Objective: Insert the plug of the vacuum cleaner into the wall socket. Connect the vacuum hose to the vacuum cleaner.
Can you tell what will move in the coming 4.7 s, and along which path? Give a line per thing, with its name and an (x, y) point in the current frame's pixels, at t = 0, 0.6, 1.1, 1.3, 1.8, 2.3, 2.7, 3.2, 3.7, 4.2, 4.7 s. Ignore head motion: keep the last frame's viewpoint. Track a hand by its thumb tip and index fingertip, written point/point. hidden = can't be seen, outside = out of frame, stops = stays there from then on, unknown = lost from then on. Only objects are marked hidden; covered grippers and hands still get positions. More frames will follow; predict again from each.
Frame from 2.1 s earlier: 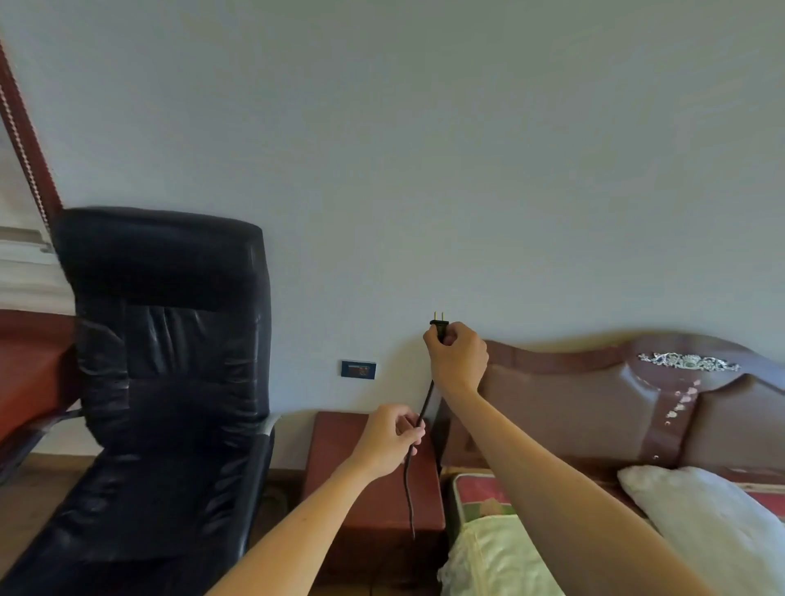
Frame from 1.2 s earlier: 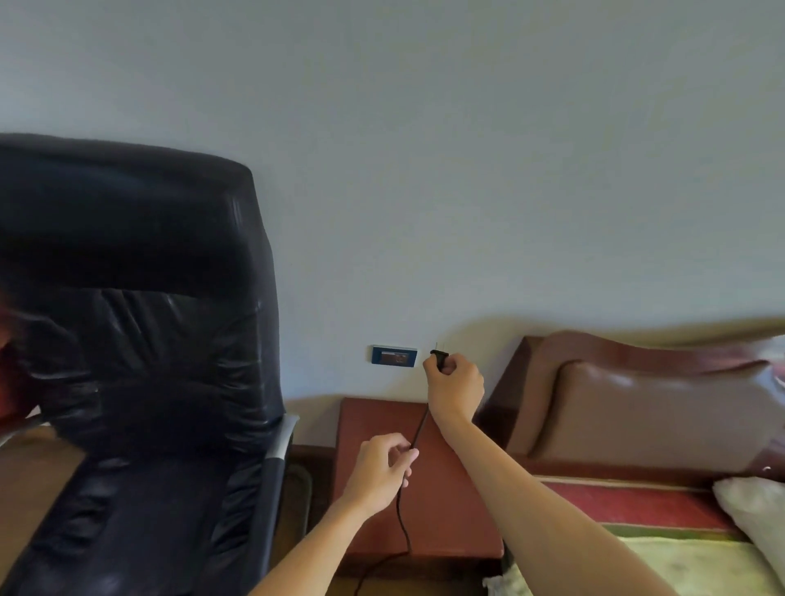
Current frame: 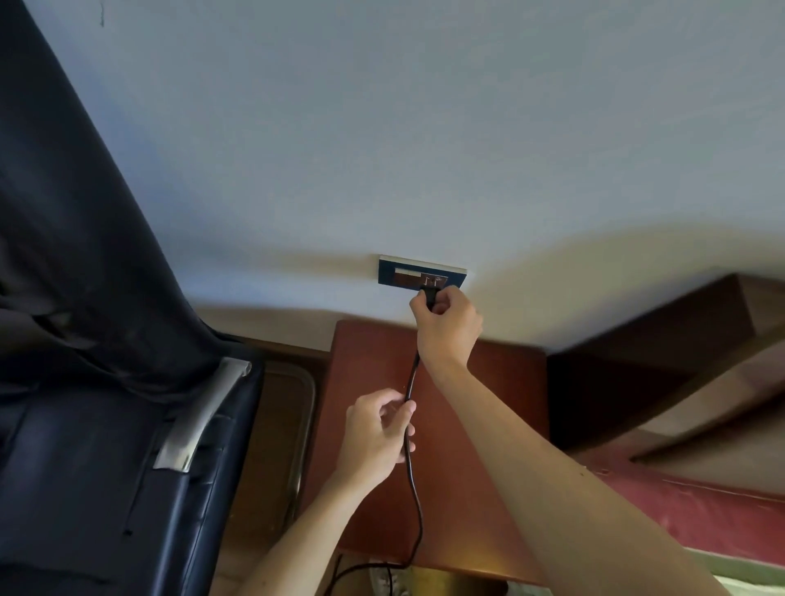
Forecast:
left hand: (411, 403)/(416, 413) (411, 399)/(416, 408) (415, 389)/(419, 396) (416, 387)/(420, 394) (410, 391)/(401, 383) (336, 502)/(313, 431) outside unknown
right hand: (423, 295)/(432, 314) (426, 290)/(432, 311) (427, 281)/(437, 303) (427, 282)/(438, 306) (425, 297)/(432, 297) (403, 487)/(416, 416) outside unknown

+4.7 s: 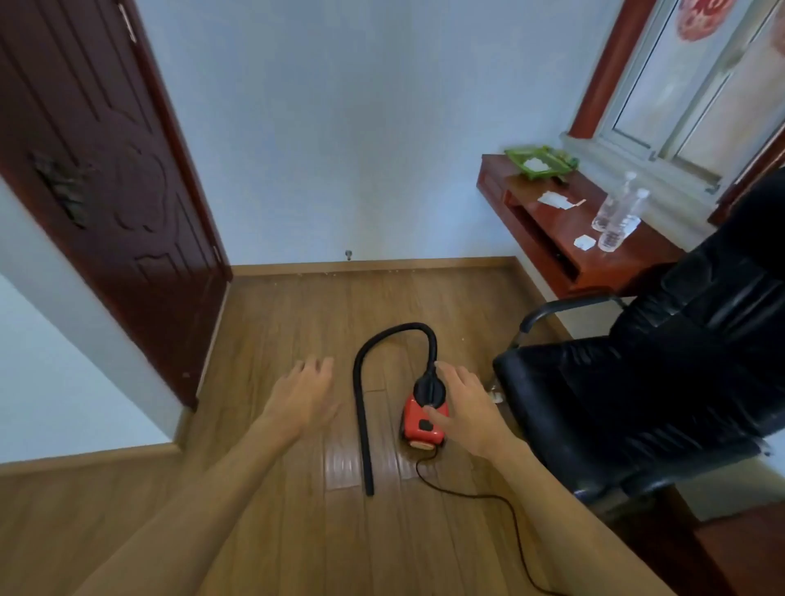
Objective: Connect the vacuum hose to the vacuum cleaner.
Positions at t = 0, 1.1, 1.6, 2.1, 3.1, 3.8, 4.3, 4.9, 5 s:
left hand: (343, 394)/(333, 357) (277, 301)/(271, 277) (321, 270)/(321, 249) (350, 255)/(356, 240) (373, 280)/(387, 274) (367, 291)/(384, 290) (358, 334)/(373, 335) (358, 378)/(369, 379) (356, 382)/(366, 383)
right hand: (424, 404)/(435, 358) (328, 304)/(338, 279) (361, 284)/(373, 264) (377, 274)/(396, 260) (380, 318)/(407, 317) (361, 330)/(384, 342) (353, 363)/(369, 375) (358, 399)/(357, 409) (361, 404)/(357, 413)

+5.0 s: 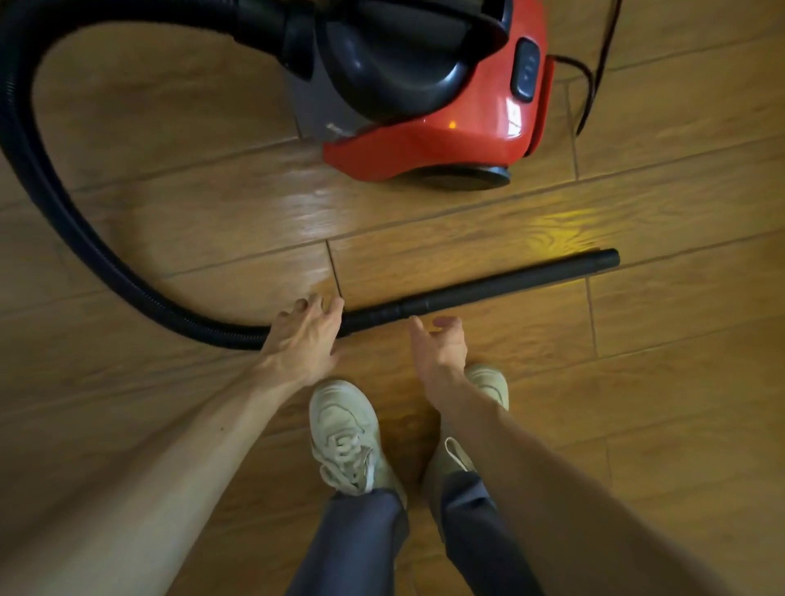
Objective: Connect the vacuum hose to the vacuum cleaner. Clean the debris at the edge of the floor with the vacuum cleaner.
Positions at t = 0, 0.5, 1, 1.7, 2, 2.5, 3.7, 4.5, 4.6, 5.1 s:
black vacuum hose with wand: (448, 297) (448, 297) (448, 297) outside outside (21, 27) (187, 130) (196, 117) (191, 120) (199, 143)
left hand: (342, 346)/(335, 310) (338, 338)/(340, 322) (401, 411)/(382, 356) unknown
right hand: (414, 318)/(432, 323) (412, 301)/(425, 318) (521, 303)/(554, 325) unknown

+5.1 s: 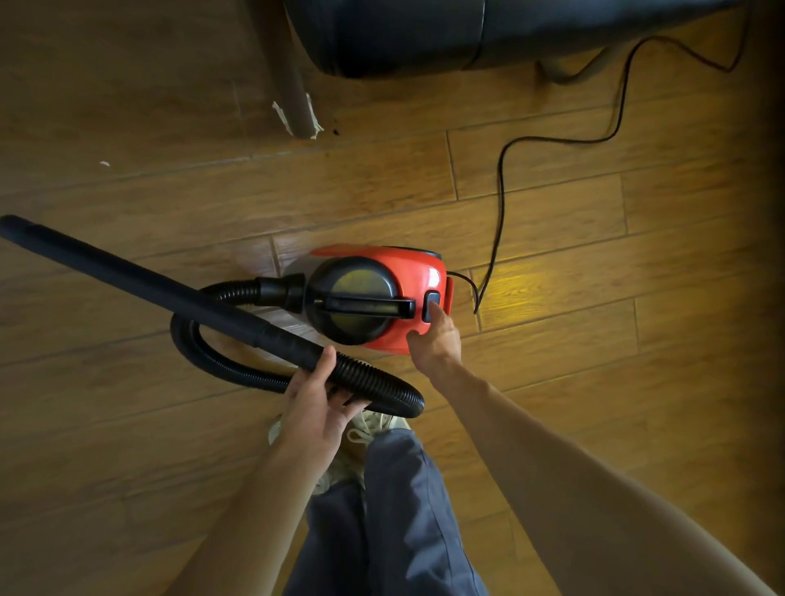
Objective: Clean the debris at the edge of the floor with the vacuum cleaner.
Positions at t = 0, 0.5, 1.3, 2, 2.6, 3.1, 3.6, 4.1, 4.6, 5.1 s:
black vacuum hose with wand: (211, 312) (216, 318) (136, 325) (16, 405) outside outside outside outside outside outside
left hand: (334, 352)/(338, 348) (333, 353)/(339, 348) (266, 371)/(254, 377) (145, 479)/(127, 491) (32, 557)/(31, 545) outside outside outside outside outside
right hand: (418, 333)/(427, 304) (396, 347)/(419, 309) (171, 359)/(179, 317) (40, 432)/(58, 398) outside outside/(16, 368) outside/(15, 295) outside outside outside

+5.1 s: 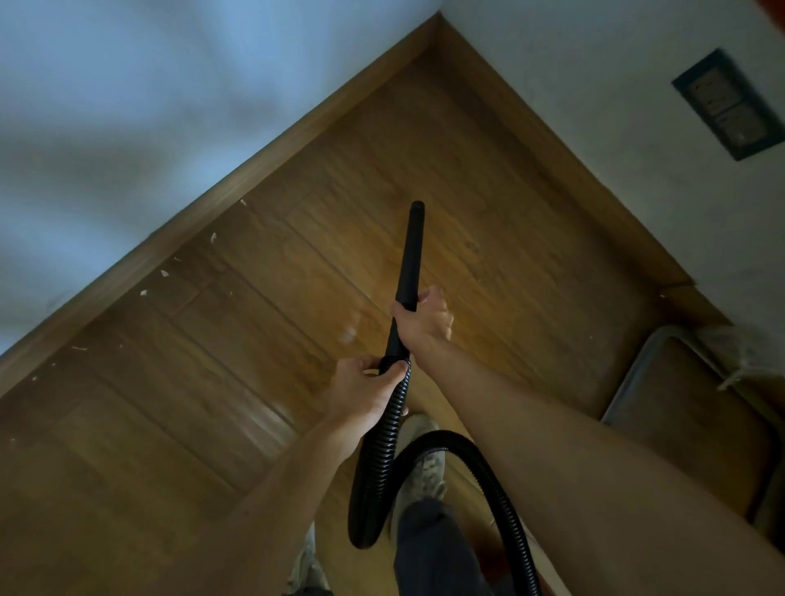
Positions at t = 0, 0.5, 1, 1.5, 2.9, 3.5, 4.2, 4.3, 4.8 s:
black vacuum hose with wand: (406, 299) (469, 275) (489, 254) (402, 214) (357, 243) (307, 287) (232, 325) (225, 329) (204, 360)
left hand: (408, 362)/(397, 375) (474, 325)/(459, 324) (492, 300)/(481, 302) (422, 267)/(411, 271) (373, 304)/(365, 302) (339, 359)/(328, 356) (264, 403)/(253, 399) (257, 408)/(246, 404) (235, 442)/(223, 437)
right hand: (399, 300)/(418, 300) (457, 275)/(472, 278) (480, 256)/(493, 259) (393, 221)/(411, 218) (353, 251)/(367, 250) (302, 298)/(317, 293) (234, 334)/(248, 325) (227, 338)/(242, 328) (209, 368)/(225, 358)

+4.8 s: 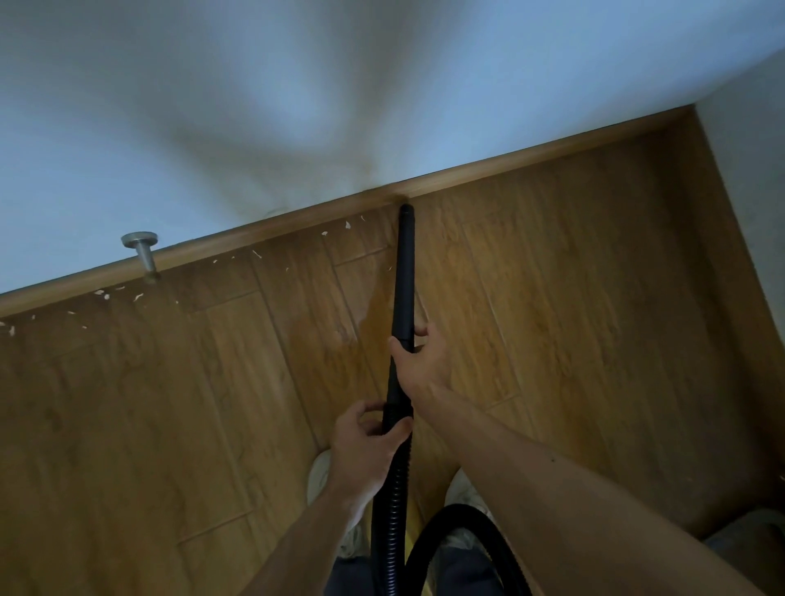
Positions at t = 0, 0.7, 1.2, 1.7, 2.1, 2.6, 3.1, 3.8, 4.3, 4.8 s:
black vacuum hose with wand: (402, 329) (377, 356) (373, 376) (364, 419) (330, 426) (273, 396) (262, 445) (218, 439) (205, 450) (173, 472)
left hand: (413, 418)/(399, 407) (399, 448)/(380, 438) (399, 473)/(381, 451) (365, 532)/(349, 503) (325, 533)/(310, 511) (273, 500)/(261, 479) (263, 572)/(249, 544) (225, 551)/(211, 527) (221, 552)/(204, 534) (190, 570)/(179, 554)
right hand: (393, 336)/(408, 334) (373, 362)/(382, 365) (367, 382)/(381, 382) (357, 420)/(369, 427) (327, 426)/(341, 426) (271, 400)/(286, 396) (263, 451)/(273, 448) (216, 443)/(237, 430) (208, 449)/(233, 428) (174, 470)/(202, 449)

